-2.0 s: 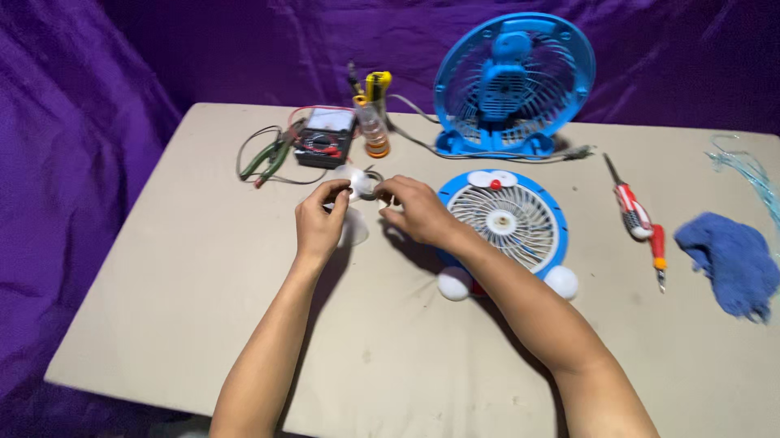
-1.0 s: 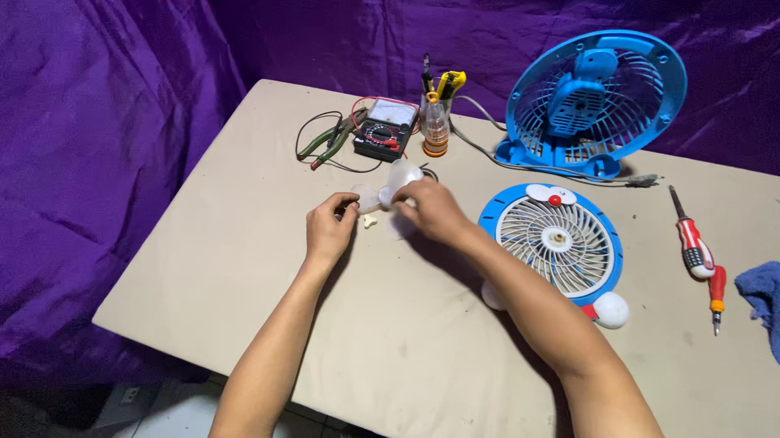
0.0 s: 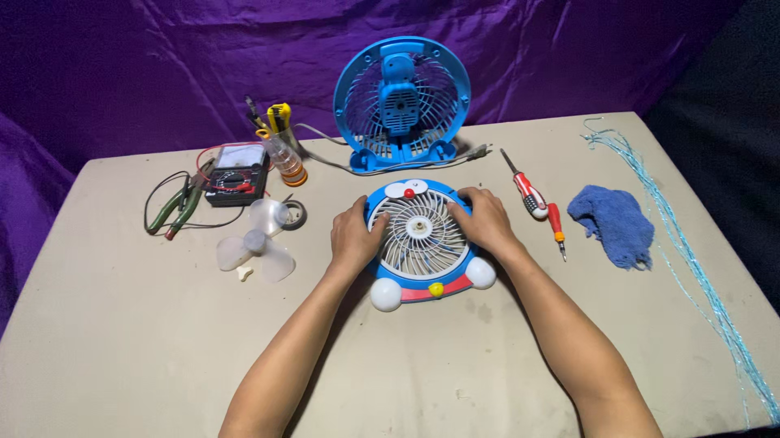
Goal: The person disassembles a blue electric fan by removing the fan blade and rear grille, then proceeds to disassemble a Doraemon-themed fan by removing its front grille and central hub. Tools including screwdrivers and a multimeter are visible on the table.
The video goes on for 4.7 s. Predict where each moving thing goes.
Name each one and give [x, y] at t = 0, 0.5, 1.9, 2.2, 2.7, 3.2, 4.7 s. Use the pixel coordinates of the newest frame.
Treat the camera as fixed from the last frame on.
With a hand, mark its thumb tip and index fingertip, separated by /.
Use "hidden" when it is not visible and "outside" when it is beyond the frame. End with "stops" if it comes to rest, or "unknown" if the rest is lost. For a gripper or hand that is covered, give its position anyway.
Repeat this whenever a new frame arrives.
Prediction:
blue Doraemon fan front grille: [419, 234] [421, 236] [454, 166] [453, 157] [445, 188] [413, 213] [420, 228]
small red-orange screwdriver: [557, 229] [557, 229] [557, 229] [557, 229] [557, 229] hidden [418, 140]
left hand: [385, 217]/[364, 199] [384, 206]/[367, 196] [405, 159]/[392, 127] [452, 176]/[425, 132] [388, 169]/[392, 137] [354, 179]/[366, 162] [368, 178]/[378, 176]
right hand: [451, 207]/[461, 194] [454, 197]/[466, 189] [531, 147]/[522, 143] [470, 182]/[472, 176] [411, 225]/[403, 206] [545, 150]/[537, 144] [429, 133]/[433, 116]

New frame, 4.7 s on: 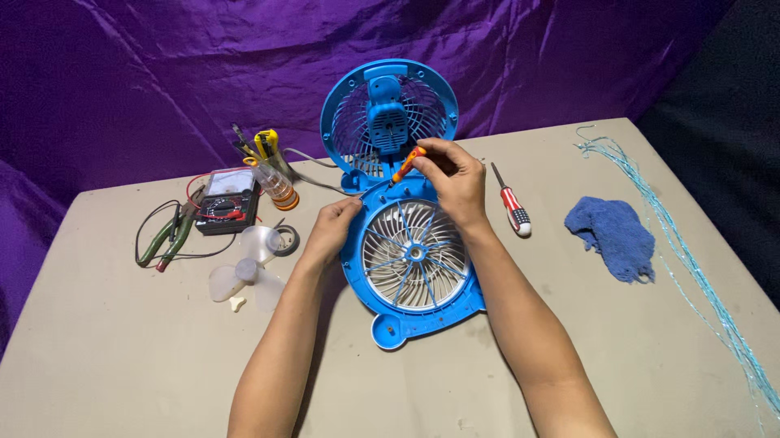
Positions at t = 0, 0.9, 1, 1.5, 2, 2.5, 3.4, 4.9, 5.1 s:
blue Doraemon fan front grille: [413, 253] [404, 260] [404, 260] [405, 261] [405, 262] [408, 266] [406, 264] [414, 307] [412, 276]
small red-orange screwdriver: [406, 167] [421, 167] [421, 167] [420, 169] [416, 172] [403, 182] [410, 182] [404, 209] [401, 193]
left hand: [358, 203]/[369, 201] [351, 205]/[361, 207] [351, 204]/[362, 206] [352, 204]/[363, 206] [352, 205]/[364, 207] [357, 207]/[368, 211] [354, 206]/[365, 206] [385, 237]/[392, 243] [366, 216]/[375, 218]
right hand: [416, 160]/[419, 142] [437, 155]/[440, 138] [435, 155]/[439, 138] [434, 157]/[436, 140] [427, 162]/[428, 144] [401, 175]/[400, 162] [409, 173]/[410, 166] [402, 185]/[396, 179] [410, 181]/[406, 170]

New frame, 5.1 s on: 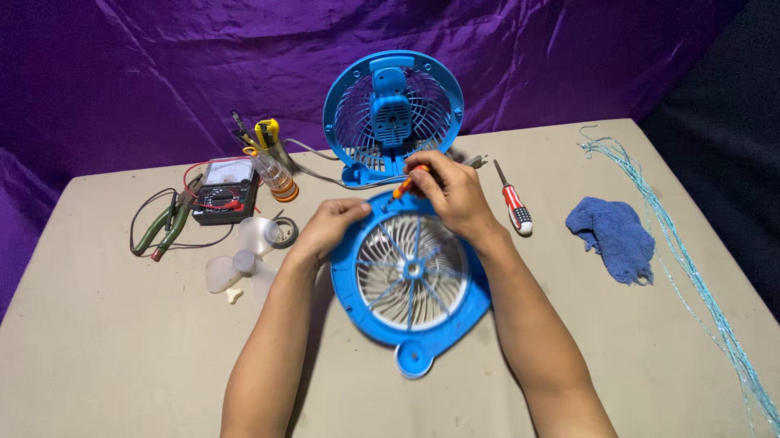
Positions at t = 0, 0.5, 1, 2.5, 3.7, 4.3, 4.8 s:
blue Doraemon fan front grille: [412, 270] [412, 246] [414, 246] [404, 239] [407, 240] stops
small red-orange screwdriver: [405, 186] [399, 174] [399, 176] [504, 185] [473, 209] stops
large stars-and-stripes screwdriver: [513, 202] [513, 202] [513, 202] [513, 202] [488, 148] [444, 149] [444, 153]
left hand: [367, 209]/[376, 211] [362, 198]/[369, 182] [363, 200]/[369, 182] [350, 197]/[358, 185] [354, 191]/[366, 181] stops
right hand: [414, 173]/[410, 163] [414, 161]/[413, 149] [413, 166]/[410, 152] [523, 184]/[525, 180] [508, 135]/[519, 112] [459, 142]/[471, 117] [459, 144]/[471, 120]

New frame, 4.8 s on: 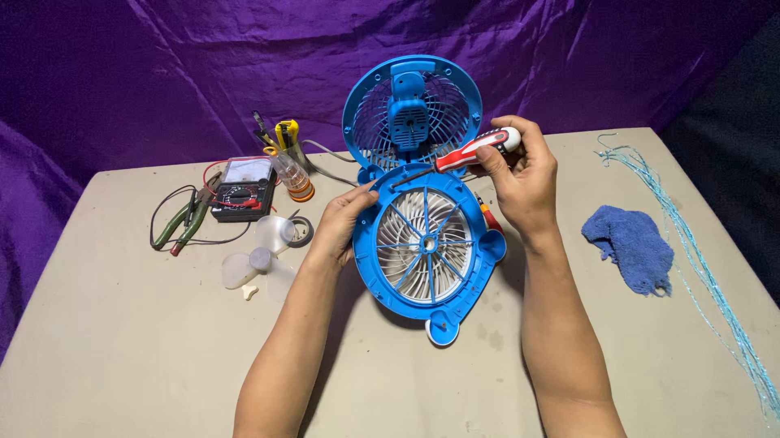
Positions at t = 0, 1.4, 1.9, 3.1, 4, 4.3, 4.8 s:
large stars-and-stripes screwdriver: [463, 156] [462, 159] [451, 157] [447, 158] [452, 162] [450, 157] [455, 164]
right hand: [478, 148]/[491, 125] [480, 149]/[472, 141] [479, 141]/[483, 125] [487, 142]/[471, 125] [494, 144]/[486, 131] [485, 139]/[489, 129] [501, 136]/[485, 131]

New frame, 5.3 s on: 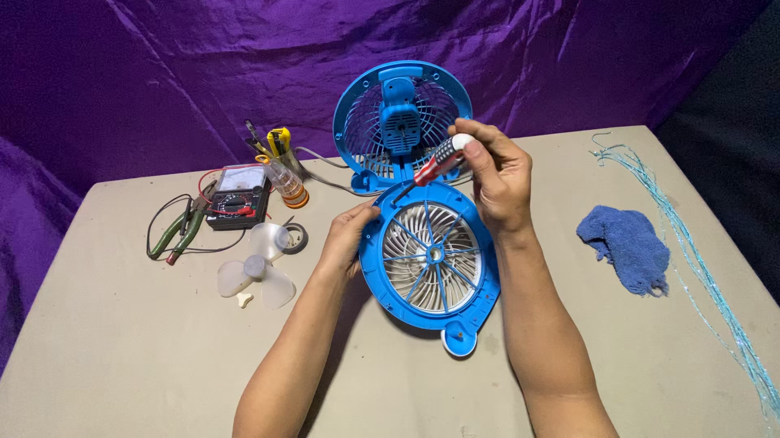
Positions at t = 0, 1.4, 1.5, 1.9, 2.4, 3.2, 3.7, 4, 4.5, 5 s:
large stars-and-stripes screwdriver: [434, 164] [446, 177] [447, 179] [444, 181] [459, 176] [433, 191] [414, 186] stops
left hand: [376, 211]/[387, 200] [375, 209]/[385, 194] [376, 209]/[386, 195] [376, 210]/[387, 193] [375, 206]/[385, 192] [375, 227]/[387, 193] [375, 228]/[389, 194] [379, 230]/[393, 197] stops
right hand: [471, 144]/[461, 126] [445, 176]/[464, 156] [451, 162]/[472, 155] [446, 183]/[455, 162] [474, 158]/[481, 156] [444, 174]/[451, 167] [417, 186]/[421, 151] [434, 179]/[430, 142] [452, 163]/[430, 147] [455, 159]/[434, 142]

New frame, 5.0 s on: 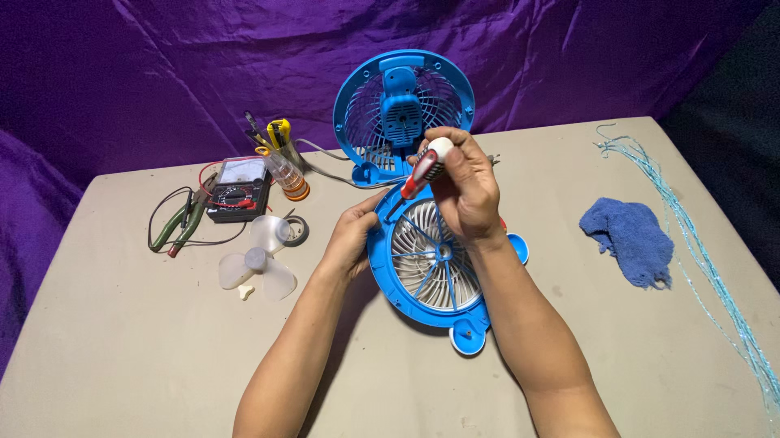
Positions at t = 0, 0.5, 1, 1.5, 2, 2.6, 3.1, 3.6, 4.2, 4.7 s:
large stars-and-stripes screwdriver: [419, 175] [427, 168] [477, 178] [437, 187] [465, 237] [467, 232] [467, 233] [467, 235] [466, 227] [474, 229]
left hand: [382, 224]/[395, 191] [380, 225]/[395, 191] [379, 225]/[394, 192] [372, 223]/[387, 190] [376, 223]/[391, 196] [376, 229]/[391, 203] stops
right hand: [456, 149]/[434, 133] [467, 142]/[452, 127] [511, 119]/[486, 118] [420, 184]/[426, 188] [396, 198]/[406, 197] [398, 206]/[399, 201] [391, 202]/[400, 199] [396, 207]/[396, 202] [395, 205]/[400, 201] [402, 207]/[400, 199]

